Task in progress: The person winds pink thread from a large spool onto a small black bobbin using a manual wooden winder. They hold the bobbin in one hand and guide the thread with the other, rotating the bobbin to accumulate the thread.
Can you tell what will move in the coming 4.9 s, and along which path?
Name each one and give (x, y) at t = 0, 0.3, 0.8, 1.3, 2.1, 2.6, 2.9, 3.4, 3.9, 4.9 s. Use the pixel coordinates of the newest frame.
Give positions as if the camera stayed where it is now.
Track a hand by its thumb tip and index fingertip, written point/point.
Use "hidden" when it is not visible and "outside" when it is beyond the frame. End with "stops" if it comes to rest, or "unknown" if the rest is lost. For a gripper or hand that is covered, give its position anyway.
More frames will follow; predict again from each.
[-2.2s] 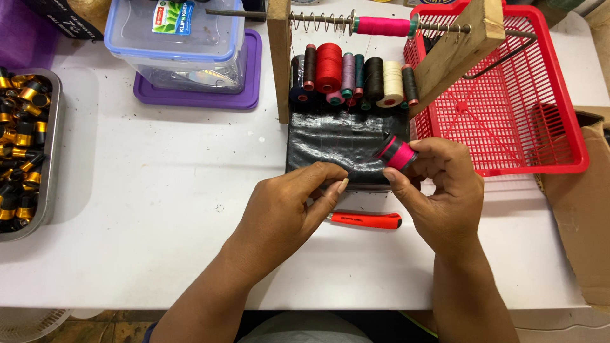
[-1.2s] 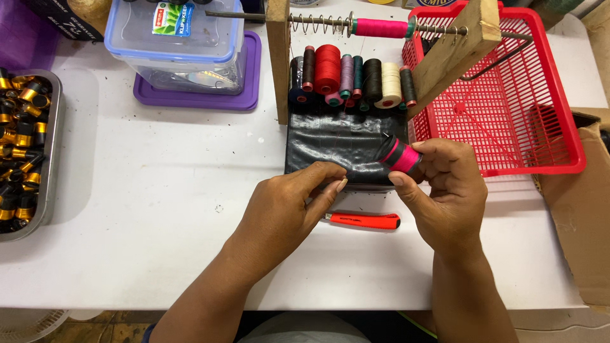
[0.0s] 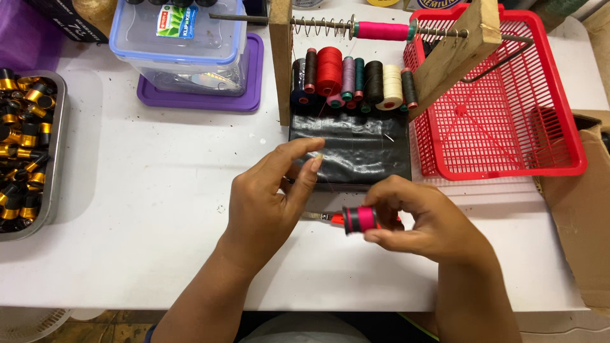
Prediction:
small black bobbin with pink thread: (361, 219) (367, 175) (389, 157) (401, 151) (396, 167) (356, 204) (373, 169) (388, 160) (403, 155) (373, 169)
left hand: (317, 164)/(320, 146) (325, 179)/(328, 171) (333, 183)/(338, 178) (337, 185)/(341, 180) (335, 184)/(346, 160) (321, 171)/(325, 158) (331, 182)/(335, 180) (336, 185)/(340, 183) (335, 187)/(342, 169) (329, 180)/(335, 168)
right hand: (366, 238)/(369, 211) (364, 195)/(379, 168) (379, 175)/(405, 154) (391, 169)/(419, 148) (406, 182)/(412, 160) (359, 222)/(363, 196) (368, 187)/(387, 165) (379, 177)/(405, 158) (401, 173)/(422, 152) (370, 186)/(386, 164)

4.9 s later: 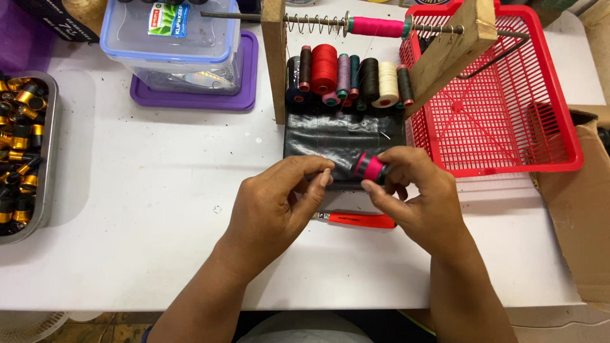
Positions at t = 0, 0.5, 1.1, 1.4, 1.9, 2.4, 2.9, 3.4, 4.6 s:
small black bobbin with pink thread: (370, 168) (386, 157) (393, 160) (385, 193) (361, 178) (380, 158) (403, 151) (386, 214) (403, 152)
left hand: (325, 180)/(330, 168) (331, 184)/(338, 176) (333, 186)/(342, 169) (330, 183)/(337, 164) (321, 175)/(324, 169) (332, 185)/(338, 179) (331, 184)/(337, 168) (322, 174)/(328, 152) (328, 177)/(329, 177)
right hand: (367, 185)/(383, 162) (378, 174)/(403, 154) (392, 179)/(411, 155) (399, 207)/(395, 179) (360, 197)/(369, 174) (373, 175)/(395, 155) (404, 168)/(419, 149) (410, 219)/(389, 195) (405, 167)/(421, 150)

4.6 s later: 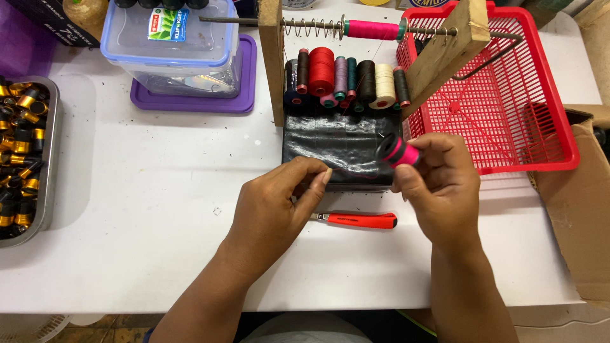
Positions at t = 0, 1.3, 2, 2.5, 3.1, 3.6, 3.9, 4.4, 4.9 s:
small black bobbin with pink thread: (399, 152) (426, 164) (354, 203) (367, 170) (386, 153) (393, 152) (393, 156) (396, 157) (385, 218)
left hand: (325, 178)/(326, 177) (321, 174)/(322, 174) (309, 169)/(312, 161) (313, 178)/(318, 172) (326, 186)/(327, 184) (332, 185)/(334, 182) (331, 183)/(335, 176) (328, 178)/(337, 164) (318, 167)/(328, 150)
right hand: (401, 167)/(416, 150) (453, 167)/(426, 153) (357, 218)/(360, 198) (363, 188)/(376, 163) (377, 170)/(403, 150) (386, 170)/(413, 150) (395, 172)/(411, 153) (411, 167)/(409, 146) (404, 221)/(387, 196)

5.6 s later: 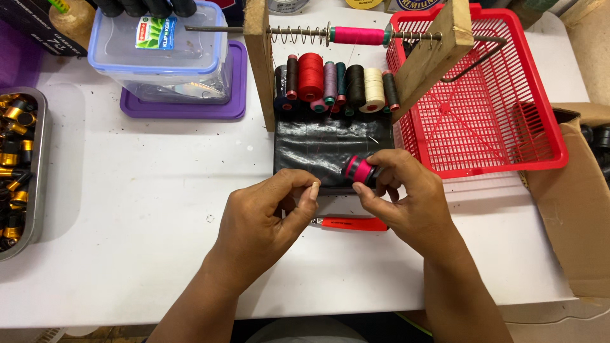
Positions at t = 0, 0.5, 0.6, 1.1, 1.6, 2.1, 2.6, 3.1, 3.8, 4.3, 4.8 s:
small black bobbin with pink thread: (360, 171) (371, 160) (372, 160) (380, 153) (382, 155) (384, 169) (346, 200) (364, 167) (394, 149) (394, 164) (349, 217)
left hand: (315, 188)/(320, 188) (319, 191)/(322, 189) (319, 191)/(322, 190) (323, 190)/(327, 186) (322, 187)/(330, 173) (317, 183)/(326, 167) (312, 177)/(312, 163) (326, 195)/(325, 196) (321, 194)/(324, 182) (319, 191)/(324, 179) (298, 171)/(304, 167)
right hand: (359, 186)/(369, 163) (366, 175)/(382, 152) (368, 173)/(384, 151) (374, 165)/(395, 145) (386, 170)/(396, 149) (400, 180)/(399, 156) (347, 215)/(345, 189) (362, 182)/(375, 159) (396, 163)/(412, 143) (413, 171)/(404, 153) (351, 227)/(347, 203)

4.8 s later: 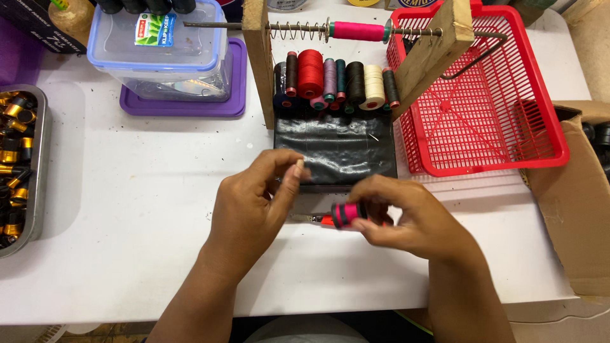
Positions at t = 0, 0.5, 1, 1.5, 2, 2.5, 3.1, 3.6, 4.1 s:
small black bobbin with pink thread: (349, 214) (362, 165) (375, 157) (380, 154) (382, 165) (351, 225) (359, 172) (372, 162) (383, 168)
left hand: (297, 168)/(303, 165) (316, 186)/(318, 189) (320, 190)/(321, 190) (323, 188)/(325, 184) (324, 189)/(330, 180) (304, 170)/(311, 162) (321, 191)/(327, 187) (330, 195)/(333, 193) (330, 194)/(335, 177)
right hand: (350, 225)/(346, 201) (361, 181)/(373, 158) (369, 173)/(387, 152) (378, 170)/(396, 146) (394, 179)/(396, 157) (356, 236)/(353, 209) (358, 188)/(367, 163) (368, 176)/(384, 153) (392, 183)/(398, 162)

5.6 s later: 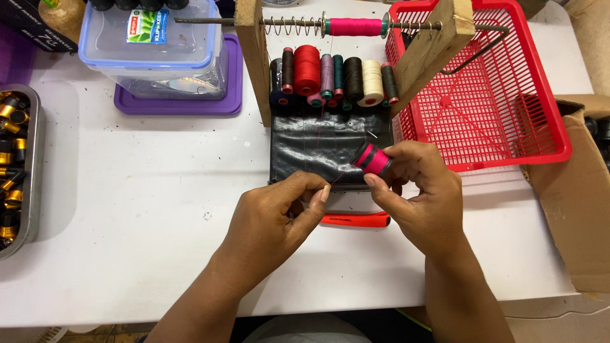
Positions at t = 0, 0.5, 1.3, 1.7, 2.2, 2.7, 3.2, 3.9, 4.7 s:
small black bobbin with pink thread: (373, 160) (383, 176) (363, 168) (376, 160) (387, 174) (350, 246) (385, 188) (382, 198) (364, 170)
left hand: (324, 193)/(329, 191) (324, 191)/(334, 171) (321, 195)/(325, 196) (324, 195)/(328, 193) (319, 193)/(332, 166) (288, 164)/(299, 156) (352, 221)/(368, 182) (348, 208)/(356, 204) (332, 199)/(330, 202)
right hand: (369, 176)/(385, 152) (393, 192)/(397, 164) (360, 183)/(374, 158) (370, 174)/(386, 152) (399, 185)/(400, 162) (357, 255)/(350, 232) (408, 193)/(394, 173) (408, 201)/(390, 183) (360, 190)/(378, 166)

